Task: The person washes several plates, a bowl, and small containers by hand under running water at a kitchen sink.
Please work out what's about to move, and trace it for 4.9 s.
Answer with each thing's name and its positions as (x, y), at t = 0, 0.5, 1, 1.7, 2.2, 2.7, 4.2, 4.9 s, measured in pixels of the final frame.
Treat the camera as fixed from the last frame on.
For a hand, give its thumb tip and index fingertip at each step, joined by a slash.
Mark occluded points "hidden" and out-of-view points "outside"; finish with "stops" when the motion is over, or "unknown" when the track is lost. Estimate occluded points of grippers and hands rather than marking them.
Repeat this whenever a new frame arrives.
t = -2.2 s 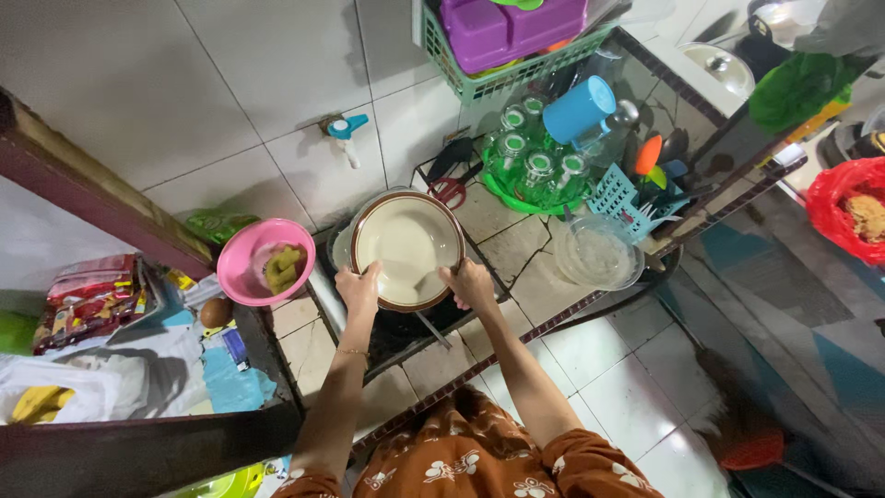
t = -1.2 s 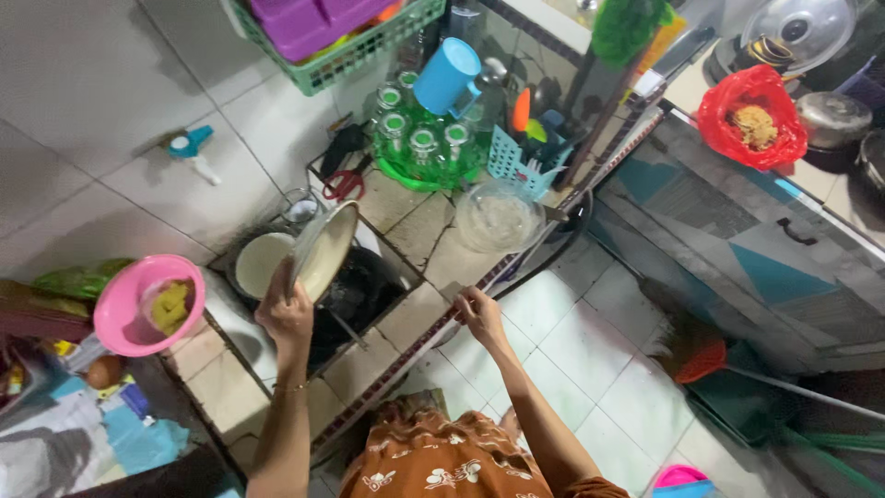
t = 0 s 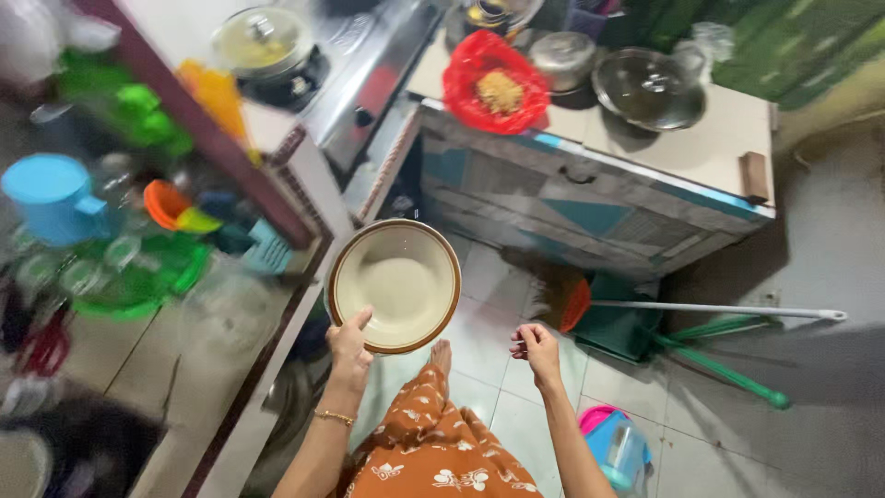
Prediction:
stack of plates with brown-rimmed cream plate: (394, 285) (459, 219) (468, 212) (483, 193) (537, 162) hidden hidden hidden
grey and blue patterned cabinet door: (567, 208) (567, 208) (556, 210) (564, 211) (556, 232) (559, 239) (557, 223) (566, 196)
left hand: (368, 307)/(366, 306) (437, 231)/(428, 225) (452, 221)/(443, 217) (461, 202)/(459, 182) (513, 166)/(527, 154) (485, 165)/(498, 155) (500, 176)/(496, 172) (496, 195)/(495, 195)
right hand: (524, 327)/(518, 330) (566, 254)/(561, 259) (556, 189)/(564, 184) (552, 193)/(555, 201) (544, 230)/(547, 230) (546, 243)/(549, 248) (550, 240)/(552, 246) (548, 196)/(554, 202)

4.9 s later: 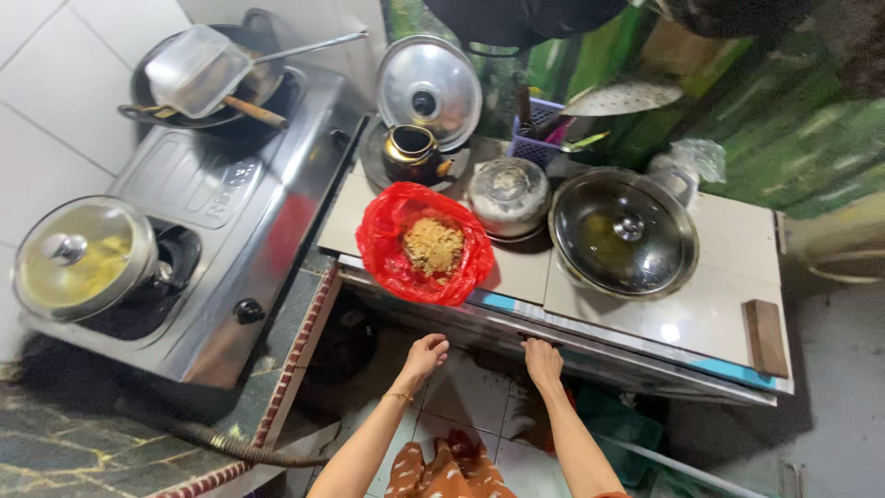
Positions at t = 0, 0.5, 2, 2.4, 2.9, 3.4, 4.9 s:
grey and blue patterned cabinet door: (542, 349) (548, 358) outside outside hidden hidden hidden
left hand: (448, 342)/(449, 336) (432, 354)/(436, 352) outside outside outside outside outside
right hand: (519, 338)/(529, 342) (529, 338)/(534, 341) outside outside outside outside outside

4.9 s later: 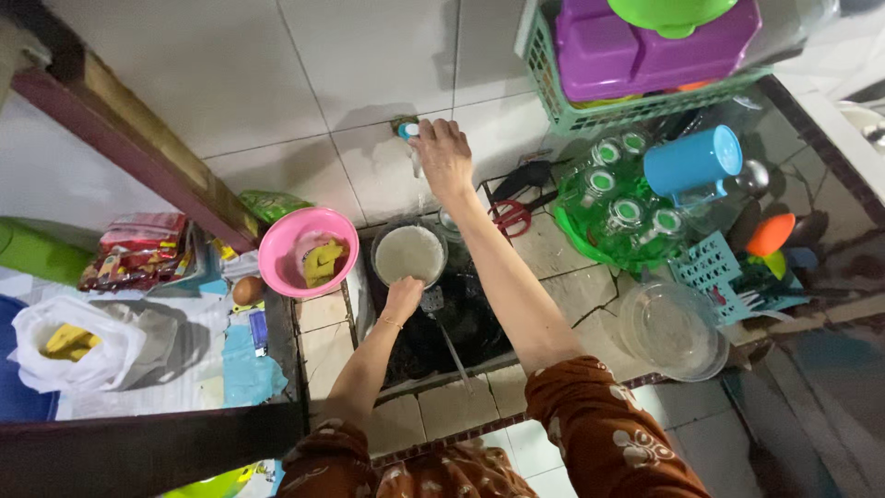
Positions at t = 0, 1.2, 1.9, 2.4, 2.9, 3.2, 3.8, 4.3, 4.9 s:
blue tap handle: (412, 131) (444, 130) (444, 130) (444, 130) (450, 122) (430, 122) (446, 130) stops
clear glass bowl: (409, 246) (418, 216) (452, 214) (453, 223) (448, 225) (449, 218) (441, 218) (441, 232) (434, 222)
left hand: (420, 285)/(420, 289) (402, 234)/(408, 228) (405, 211)/(427, 206) (428, 174)/(430, 193) (400, 194)/(416, 222) (444, 180)/(435, 207) (404, 183)/(415, 214) (390, 219)/(407, 236) (393, 208)/(397, 210)
right hand: (411, 143)/(423, 128) (426, 188)/(418, 180) (507, 188)/(491, 212) (436, 168)/(456, 181) (475, 110)/(464, 110) (432, 119)/(438, 118) (486, 143)/(481, 130) (437, 169)/(441, 182) (415, 182)/(435, 192)

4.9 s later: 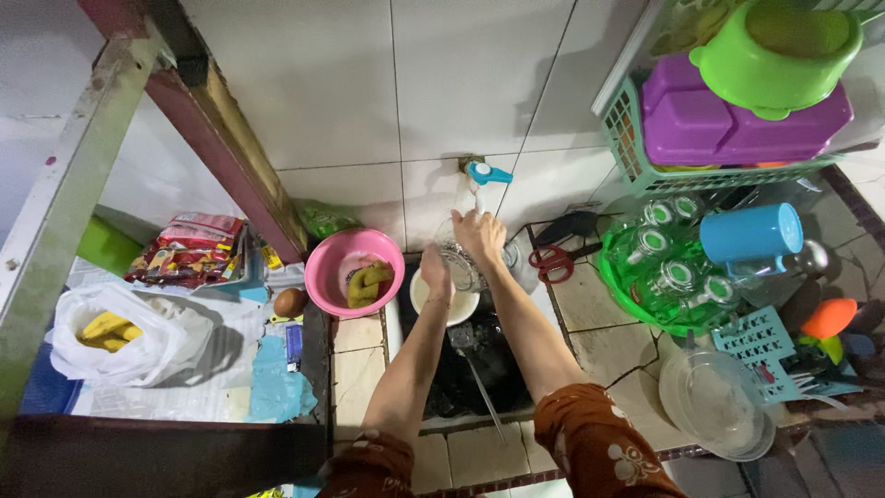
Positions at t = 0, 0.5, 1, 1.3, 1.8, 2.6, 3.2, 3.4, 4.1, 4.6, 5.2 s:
clear glass bowl: (470, 255) (474, 256) (475, 259) (480, 255) (493, 263) (486, 257) (469, 264) (473, 259) (495, 270) (479, 271) (471, 285)
left hand: (431, 238)/(432, 240) (521, 289)/(525, 277) (564, 332)/(547, 333) (526, 271)/(514, 265) (470, 216)/(471, 244) (456, 224)/(456, 252) (419, 259)/(436, 272) (428, 257)/(446, 269) (470, 230)/(488, 235) (452, 275)/(440, 250) (441, 287)/(443, 279)
right hand: (455, 215)/(473, 225) (437, 225)/(453, 231) (435, 236)/(453, 242) (451, 242)/(467, 243) (497, 213)/(511, 233) (516, 173)/(514, 166) (484, 224)/(483, 216) (451, 270)/(449, 247) (493, 282)/(487, 274) (455, 305)/(454, 297) (511, 286)/(516, 282)

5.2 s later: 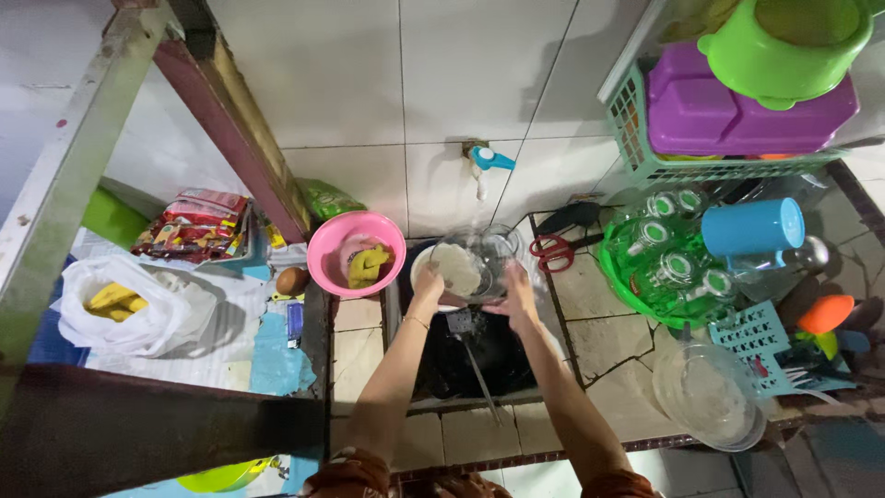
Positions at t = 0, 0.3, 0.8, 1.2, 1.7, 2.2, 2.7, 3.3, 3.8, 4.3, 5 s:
clear glass bowl: (472, 268) (481, 265) (482, 277) (483, 264) (474, 273) (480, 272) (490, 284) (512, 299) (585, 320) (597, 316) (597, 321)
small white plastic bowl: (445, 277) (445, 277) (445, 277) (445, 277) (445, 277) (445, 277) (445, 277) (445, 277) (456, 300) stops
left hand: (442, 270)/(444, 261) (460, 265)/(462, 259) (471, 236)/(485, 230) (447, 256)/(456, 230) (440, 267)/(443, 244) (452, 281)/(453, 262) (472, 304)/(479, 304) (472, 303)/(477, 301) (452, 294)/(447, 300) (449, 305)/(448, 305) (450, 299)/(448, 294)
right hand: (512, 271)/(516, 267) (515, 283)/(523, 248) (516, 255)/(499, 234) (469, 280)/(469, 280) (473, 290)/(474, 281) (502, 286)/(517, 259) (522, 306)/(526, 276) (542, 326)/(548, 298) (589, 349)/(604, 340) (598, 340)/(607, 343) (548, 368)/(550, 362)

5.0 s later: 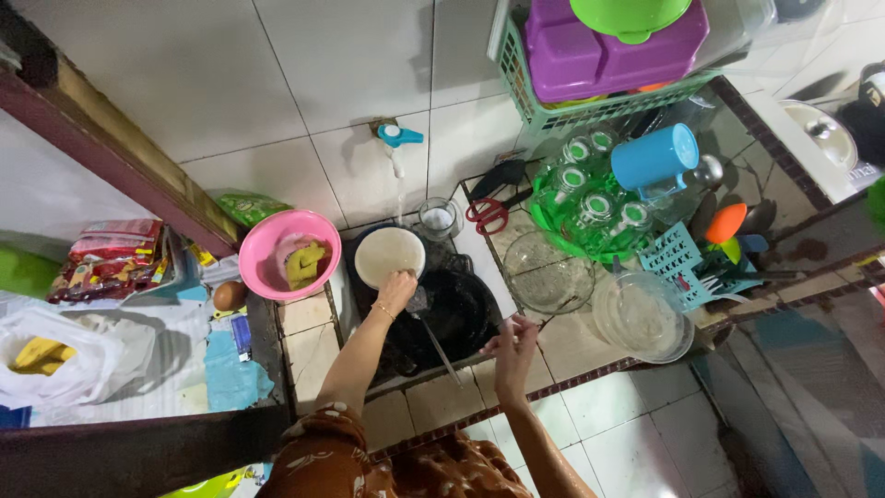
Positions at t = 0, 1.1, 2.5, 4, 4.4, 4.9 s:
blue tap handle: (400, 136) (400, 118) (410, 130) stops
small white plastic bowl: (390, 257) (385, 230) (387, 209) (388, 231) (417, 197) (412, 186)
small white plastic bowl: hidden hidden (393, 250) (413, 279) (391, 266) (398, 258)
left hand: (411, 278)/(409, 273) (365, 252)/(360, 247) (393, 260)/(371, 245) (416, 256)/(416, 254) (375, 269)/(367, 262) (375, 270)/(370, 252)
right hand: (508, 322)/(510, 316) (414, 134)/(409, 111) (421, 247)/(422, 240) (426, 265)/(429, 258) (460, 237)/(462, 232) (474, 223)/(472, 218)

